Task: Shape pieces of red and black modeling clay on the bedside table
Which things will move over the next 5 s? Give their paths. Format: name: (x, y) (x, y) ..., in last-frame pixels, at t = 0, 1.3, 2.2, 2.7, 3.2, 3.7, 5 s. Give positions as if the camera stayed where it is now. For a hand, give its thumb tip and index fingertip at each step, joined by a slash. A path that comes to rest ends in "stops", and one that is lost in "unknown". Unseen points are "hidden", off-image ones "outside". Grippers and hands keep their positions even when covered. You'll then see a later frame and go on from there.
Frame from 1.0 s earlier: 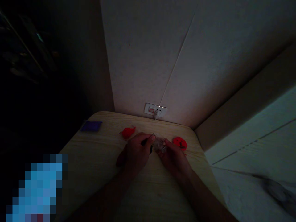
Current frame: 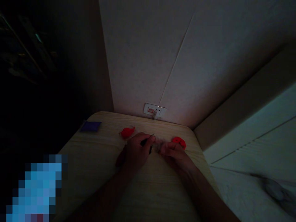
clear plastic clay wrapper: (158, 144) (159, 139) (154, 134) (158, 137) (152, 133) (159, 137) (153, 134)
black clay lump: (147, 144) (151, 149) (149, 148) (150, 147) (148, 149) (148, 146) (149, 150)
left hand: (153, 136)/(154, 140) (162, 144)/(159, 150) (158, 138)/(154, 145) (158, 140)/(156, 146) (157, 136)/(153, 144) (156, 139)/(155, 145) (157, 137)/(154, 145)
right hand: (162, 150)/(162, 152) (160, 151)/(162, 153) (161, 144)/(160, 144) (159, 146)/(161, 149) (163, 146)/(160, 141) (159, 143)/(161, 149) (159, 144)/(159, 143)

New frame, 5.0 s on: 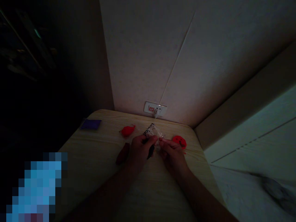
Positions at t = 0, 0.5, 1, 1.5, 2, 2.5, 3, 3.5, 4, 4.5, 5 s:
clear plastic clay wrapper: (154, 132) (154, 134) (152, 135) (153, 136) (153, 134) (154, 135) (155, 135) (155, 135) (154, 135) (159, 136) (161, 136)
left hand: (158, 135)/(155, 143) (160, 139)/(156, 141) (158, 140)/(154, 145) (158, 140)/(155, 147) (161, 138)/(156, 144) (160, 140)/(155, 145) (160, 139)/(156, 146) (162, 138)/(158, 144) (161, 141)/(157, 142) (161, 143)/(157, 144) (162, 144)/(159, 145)
right hand: (160, 143)/(160, 142) (160, 142)/(159, 144) (160, 142)/(158, 139) (159, 143)/(159, 143) (163, 141)/(162, 142) (160, 145)/(160, 143) (162, 142)/(162, 144) (164, 140)/(163, 144) (166, 141)/(163, 141) (162, 142)/(163, 144) (162, 143)/(166, 145)

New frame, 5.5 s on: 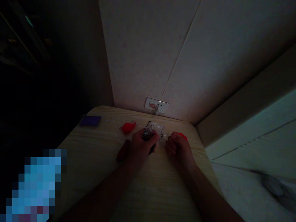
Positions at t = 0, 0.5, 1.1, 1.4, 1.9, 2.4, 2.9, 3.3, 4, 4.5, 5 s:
clear plastic clay wrapper: (155, 129) (154, 129) (161, 133) (160, 132) (159, 131) (151, 126) (146, 122) (147, 122) (148, 125) (153, 126) (165, 126)
black clay lump: (151, 146) (151, 147) (152, 142) (151, 141) (150, 141) (147, 146) (144, 142) (147, 143) (153, 142) (153, 145) (160, 154)
left hand: (161, 135)/(156, 136) (161, 135)/(157, 137) (163, 140)/(158, 144) (162, 139)/(157, 144) (163, 137)/(157, 142) (157, 131)/(153, 135) (152, 126)/(148, 128) (151, 126)/(152, 128) (152, 129)/(157, 130) (154, 129)/(158, 133) (174, 159)/(171, 151)
right hand: (171, 136)/(174, 141) (168, 136)/(165, 139) (164, 139)/(166, 143) (163, 139)/(166, 144) (165, 139)/(169, 150) (172, 135)/(174, 142) (160, 141)/(159, 139) (161, 139)/(159, 141) (156, 147)/(153, 144) (164, 140)/(169, 127) (170, 125)/(169, 130)

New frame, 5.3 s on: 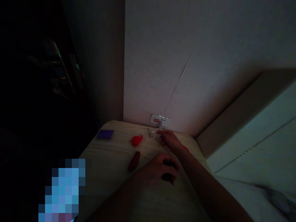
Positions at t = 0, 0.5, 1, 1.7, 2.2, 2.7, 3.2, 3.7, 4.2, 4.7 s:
black clay lump: (169, 171) (161, 157) (169, 152) (169, 146) (169, 147) (174, 149) (166, 141) (149, 130) (148, 133) (148, 133)
dark red clay lump: (134, 161) (134, 161) (134, 161) (134, 161) (134, 161) (134, 161) (134, 161) (137, 163) (147, 158) (166, 151)
left hand: (179, 174)/(179, 169) (165, 147)/(165, 147) (169, 151)/(168, 146) (172, 152)/(168, 145) (170, 149)/(169, 147) (174, 152)/(168, 146) (140, 163)/(135, 156) (141, 165)/(140, 157) (154, 160)/(151, 153) (170, 148)/(169, 148)

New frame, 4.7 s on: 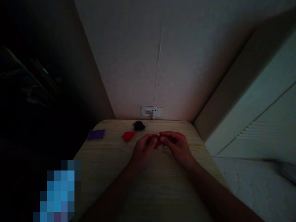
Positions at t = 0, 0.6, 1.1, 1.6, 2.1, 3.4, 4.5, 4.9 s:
dark red clay lump: (155, 141) (139, 147) (150, 149) (153, 147) (151, 148) (159, 147) (156, 145) (158, 144)
left hand: (158, 138)/(159, 138) (139, 137)/(140, 142) (151, 139)/(150, 143) (148, 139)/(151, 148) (143, 136)/(149, 145) (156, 144)/(162, 143) (158, 146)/(161, 144) (158, 142)/(160, 145)
right hand: (160, 139)/(159, 134) (165, 144)/(167, 155) (158, 148)/(155, 138) (153, 150)/(151, 145) (153, 151)/(154, 146) (155, 155)/(159, 140) (156, 149)/(158, 140) (159, 144)/(160, 145)

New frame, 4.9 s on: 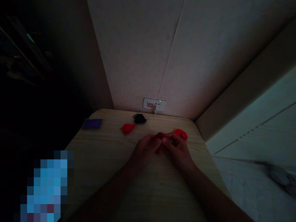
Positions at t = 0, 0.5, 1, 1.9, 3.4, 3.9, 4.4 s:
dark red clay lump: (161, 140) (159, 146) (159, 152) hidden hidden hidden (148, 137)
left hand: (161, 138)/(163, 141) (164, 146)/(164, 149) (157, 137)/(159, 146) (152, 128)/(154, 135) unknown
right hand: (162, 140)/(162, 140) (163, 139)/(164, 152) (159, 136)/(159, 154) (156, 128)/(157, 139) (130, 145)/(137, 142) (127, 147)/(132, 136) (140, 134)/(141, 135)

